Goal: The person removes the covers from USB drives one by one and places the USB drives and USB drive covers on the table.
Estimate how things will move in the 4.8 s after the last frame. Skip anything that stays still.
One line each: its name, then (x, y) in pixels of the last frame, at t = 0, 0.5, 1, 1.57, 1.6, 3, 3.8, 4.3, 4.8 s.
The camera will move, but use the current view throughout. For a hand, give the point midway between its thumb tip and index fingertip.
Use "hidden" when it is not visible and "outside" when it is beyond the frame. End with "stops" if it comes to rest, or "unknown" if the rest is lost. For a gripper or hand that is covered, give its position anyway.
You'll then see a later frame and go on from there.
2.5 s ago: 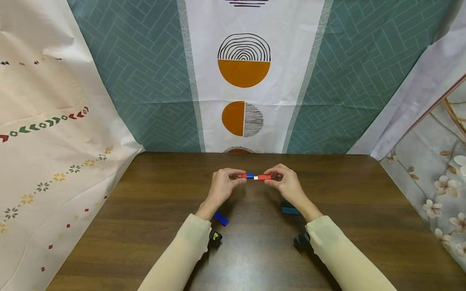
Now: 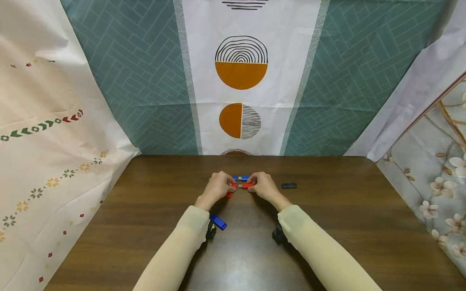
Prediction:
left hand: (234, 187) (234, 187) (234, 187) (235, 182) (235, 182) (246, 181) (255, 181) (258, 180) (262, 181)
right hand: (245, 187) (245, 187) (246, 186) (250, 180) (251, 179) (269, 177) (287, 181) (288, 184) (289, 186)

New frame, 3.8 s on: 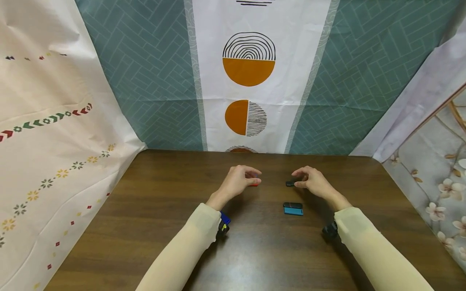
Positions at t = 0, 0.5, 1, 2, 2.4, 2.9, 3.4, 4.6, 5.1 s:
black USB drive: (293, 184) (293, 184) (295, 183) (295, 183) (294, 180) (285, 177) (276, 178) (264, 184) (262, 184)
black USB cap: (288, 184) (288, 184) (288, 183) (287, 183) (286, 180) (278, 177) (269, 178) (256, 184) (254, 184)
left hand: (260, 179) (263, 178) (267, 178) (269, 179) (270, 178) (267, 178) (261, 178) (256, 184) (255, 185)
right hand: (292, 179) (293, 182) (293, 184) (293, 184) (292, 181) (283, 178) (275, 180) (261, 185) (260, 185)

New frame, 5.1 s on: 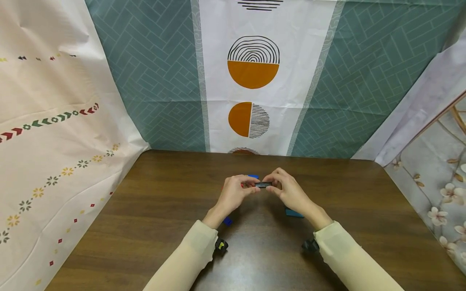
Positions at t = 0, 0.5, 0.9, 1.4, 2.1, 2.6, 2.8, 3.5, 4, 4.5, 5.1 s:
black USB drive: (265, 185) (265, 185) (268, 188) (269, 188) (269, 188) (270, 188) (270, 188) (272, 186) (276, 181) (278, 174) (281, 171)
black USB cap: (257, 185) (257, 185) (259, 187) (260, 187) (260, 187) (260, 188) (260, 188) (260, 186) (260, 180) (260, 171) (262, 167)
left hand: (258, 186) (257, 186) (259, 188) (261, 189) (261, 189) (261, 190) (261, 190) (259, 187) (260, 182) (260, 173) (262, 169)
right hand: (263, 186) (263, 187) (266, 189) (266, 189) (267, 189) (268, 190) (268, 190) (272, 188) (275, 183) (278, 176) (280, 172)

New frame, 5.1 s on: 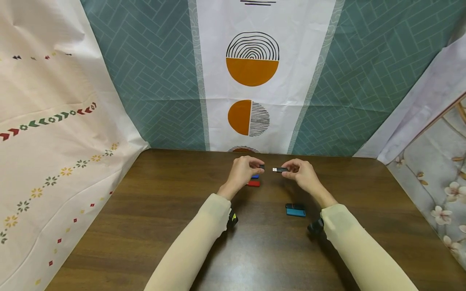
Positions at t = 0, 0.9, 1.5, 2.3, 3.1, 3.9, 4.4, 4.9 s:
black USB cap: (261, 167) (265, 170) (266, 173) (267, 176) (266, 176) hidden hidden hidden
left hand: (262, 168) (265, 172) (266, 175) (267, 177) (267, 177) (265, 173) (267, 173) (271, 177)
right hand: (281, 171) (279, 171) (279, 176) (277, 178) (277, 178) (281, 175) (282, 176) (287, 183)

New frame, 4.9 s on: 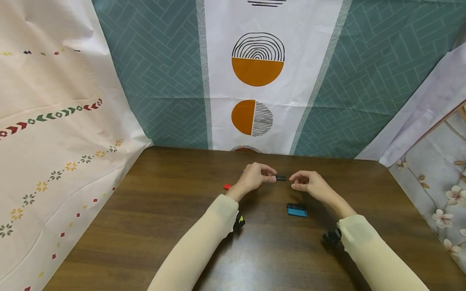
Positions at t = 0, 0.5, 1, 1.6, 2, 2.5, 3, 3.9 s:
left hand: (274, 177) (279, 182) (281, 189) (285, 193) stops
right hand: (290, 183) (292, 190) (296, 198) (297, 203) stops

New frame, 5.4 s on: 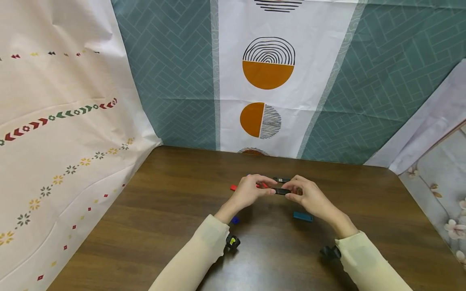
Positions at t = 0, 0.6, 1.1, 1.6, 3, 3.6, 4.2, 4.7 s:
black USB cap: (277, 191) (270, 187) stops

